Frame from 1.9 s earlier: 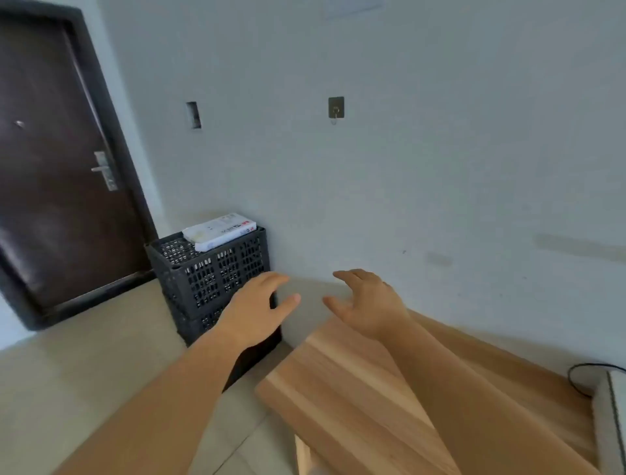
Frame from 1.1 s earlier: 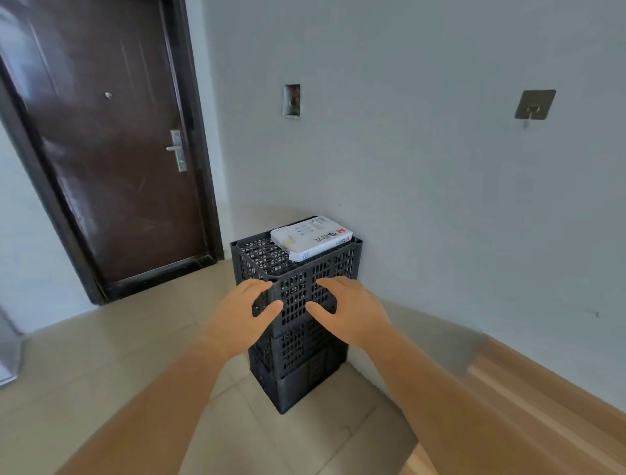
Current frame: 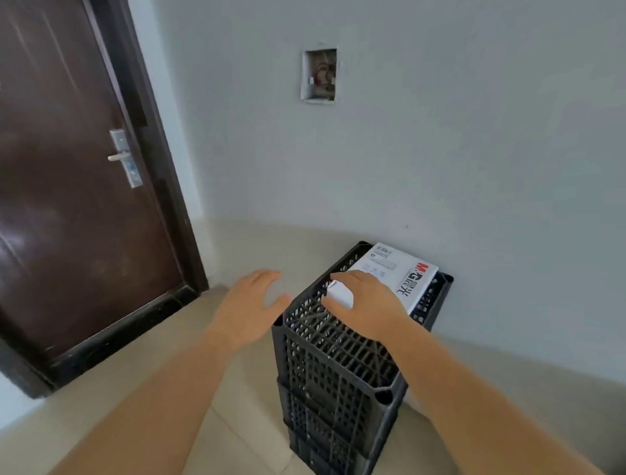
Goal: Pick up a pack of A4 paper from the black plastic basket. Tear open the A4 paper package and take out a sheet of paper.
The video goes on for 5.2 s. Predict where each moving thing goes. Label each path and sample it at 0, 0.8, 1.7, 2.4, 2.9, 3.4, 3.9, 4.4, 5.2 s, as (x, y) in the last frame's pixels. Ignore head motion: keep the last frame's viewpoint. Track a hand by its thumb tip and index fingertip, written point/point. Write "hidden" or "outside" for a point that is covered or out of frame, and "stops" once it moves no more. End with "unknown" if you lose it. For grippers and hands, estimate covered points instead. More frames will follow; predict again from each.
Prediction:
white M&G A4 paper pack: (389, 278) (389, 278) (389, 278) (380, 283) (380, 281) (378, 281) (380, 288) (379, 287) (377, 281)
left hand: (288, 292)/(280, 270) (356, 262)/(361, 250) (354, 278)/(359, 269) (356, 281)/(360, 273) (355, 283)/(359, 275) (355, 302)/(363, 284) (353, 312)/(365, 289) (352, 319)/(365, 295) (360, 298)/(367, 295)
right hand: (324, 295)/(331, 272) (374, 278)/(389, 269) (360, 291)/(374, 287) (374, 302)/(375, 307) (360, 323)/(355, 322) (356, 318)/(358, 320) (387, 341)/(403, 320) (386, 336)/(403, 324) (375, 322)/(386, 309)

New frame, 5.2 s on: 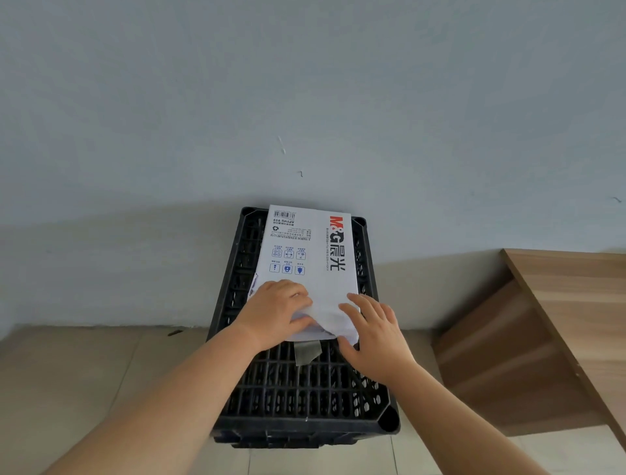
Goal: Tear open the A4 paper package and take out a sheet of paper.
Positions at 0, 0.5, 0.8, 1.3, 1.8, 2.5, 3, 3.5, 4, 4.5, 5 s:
white sheet of A4 paper: hidden (307, 321) (307, 321) (307, 321) (305, 322) (306, 321) (306, 321) (307, 321) (308, 321) (308, 334) (319, 356)
left hand: (313, 318)/(311, 301) (301, 302)/(298, 279) (294, 317)/(288, 300) (288, 312)/(291, 303) (290, 309)/(291, 305) (286, 309)/(289, 311) (291, 312)/(287, 310) (292, 308)/(291, 311) (272, 305)/(288, 301) (252, 355)/(272, 337) (262, 352)/(282, 348)
right hand: (341, 336)/(342, 308) (320, 295)/(328, 266) (321, 295)/(330, 266) (319, 302)/(329, 270) (320, 303)/(330, 271) (321, 299)/(331, 268) (320, 302)/(328, 269) (321, 300)/(329, 268) (321, 301)/(328, 269) (321, 323)/(323, 286) (358, 334)/(367, 344)

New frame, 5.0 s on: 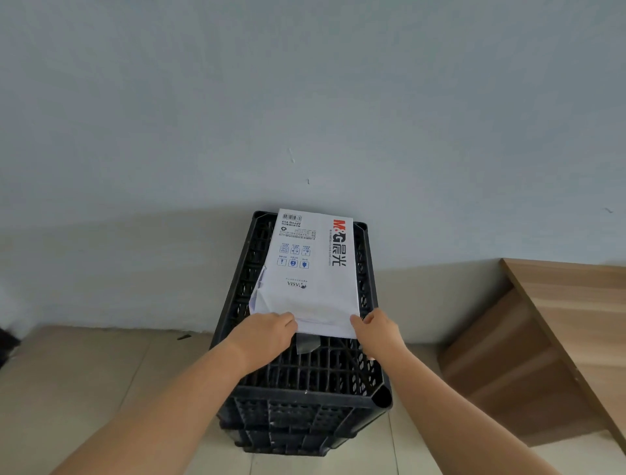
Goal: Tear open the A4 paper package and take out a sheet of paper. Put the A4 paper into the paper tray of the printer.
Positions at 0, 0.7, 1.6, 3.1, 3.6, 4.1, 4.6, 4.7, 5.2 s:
white sheet of A4 paper: (318, 328) (302, 344) (292, 367) outside outside outside outside outside outside
left hand: (268, 327)/(286, 326) (256, 336)/(253, 321) (236, 372)/(246, 351) outside outside outside outside outside outside
right hand: (355, 318)/(363, 328) (348, 363)/(354, 351) (344, 378)/(344, 375) outside outside outside outside outside outside

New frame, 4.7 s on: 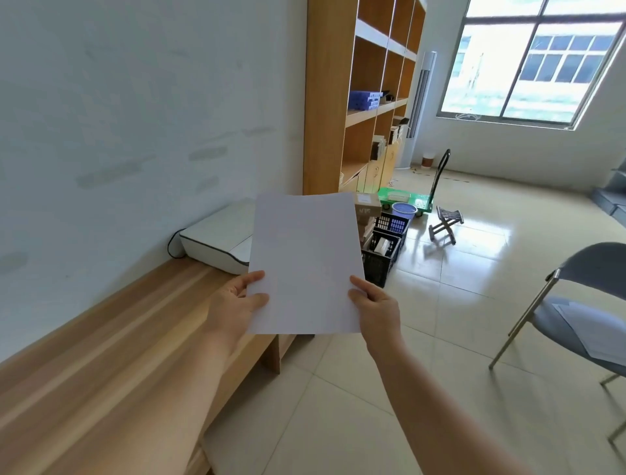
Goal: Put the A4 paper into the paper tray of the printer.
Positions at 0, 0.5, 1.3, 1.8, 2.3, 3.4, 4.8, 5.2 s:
white sheet of A4 paper: (305, 263) (347, 222) (328, 189) (304, 202) (300, 210) (317, 245) (300, 254) (296, 255)
left hand: (268, 295)/(265, 273) (324, 240)/(319, 226) (319, 205)/(314, 194) (306, 217)/(297, 208) (303, 223)/(293, 217) (320, 257)/(310, 257) (296, 268)/(289, 266) (289, 266)/(282, 264)
right hand: (352, 291)/(351, 277) (381, 239)/(379, 231) (354, 196)/(349, 191) (326, 203)/(320, 200) (321, 208)/(315, 206) (333, 239)/(330, 238) (316, 245)/(310, 245) (307, 243)/(302, 244)

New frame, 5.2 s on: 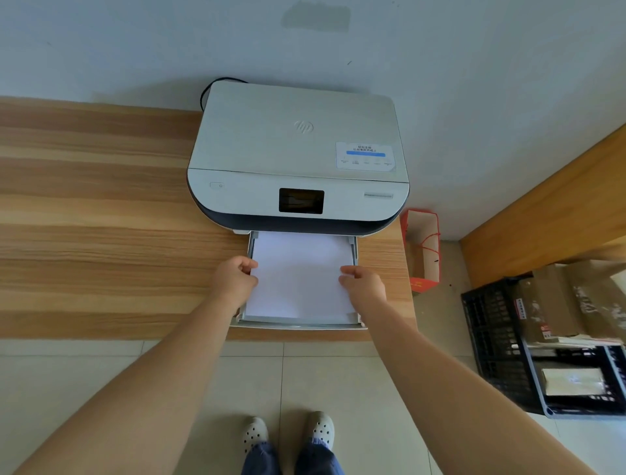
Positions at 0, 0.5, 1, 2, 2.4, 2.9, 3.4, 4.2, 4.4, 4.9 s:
left hand: (255, 279)/(257, 263) (274, 312)/(287, 275) (272, 322)/(287, 286) (270, 320)/(295, 288) (269, 315)/(299, 298) (279, 311)/(298, 283) (254, 261)/(246, 271) stops
right hand: (345, 275)/(343, 266) (314, 303)/(311, 268) (315, 325)/(312, 282) (319, 323)/(314, 279) (318, 325)/(313, 278) (317, 309)/(317, 268) (355, 264)/(362, 272) (361, 267)/(357, 271) stops

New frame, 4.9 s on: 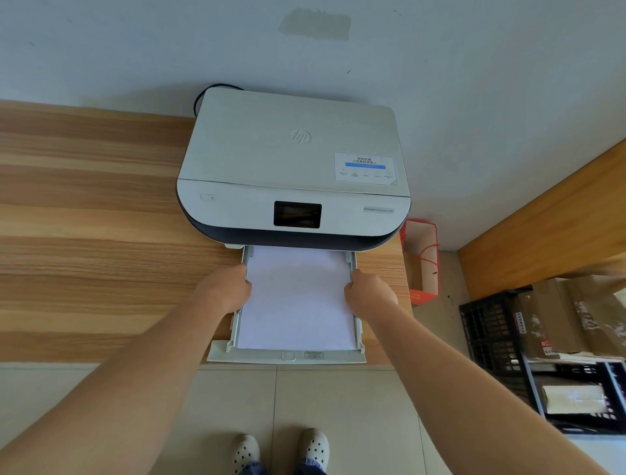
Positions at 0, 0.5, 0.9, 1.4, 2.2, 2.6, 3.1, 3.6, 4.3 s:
printer paper tray: (296, 307) (296, 307) (296, 307) (296, 301) (296, 280) (297, 265) (296, 257) (296, 249) (296, 245)
left hand: (243, 279)/(241, 286) (269, 312)/(261, 287) (277, 375)/(277, 310) (271, 350)/(266, 295) (269, 293)/(259, 241) (269, 274)/(268, 217) (268, 263)/(268, 210) (257, 255)/(266, 212) (282, 243)/(271, 202)
right hand: (361, 288)/(355, 285) (328, 308)/(338, 289) (304, 375)/(311, 315) (308, 350)/(316, 297) (318, 292)/(325, 236) (320, 272)/(328, 216) (321, 265)/(328, 212) (324, 258)/(328, 215) (311, 255)/(325, 209)

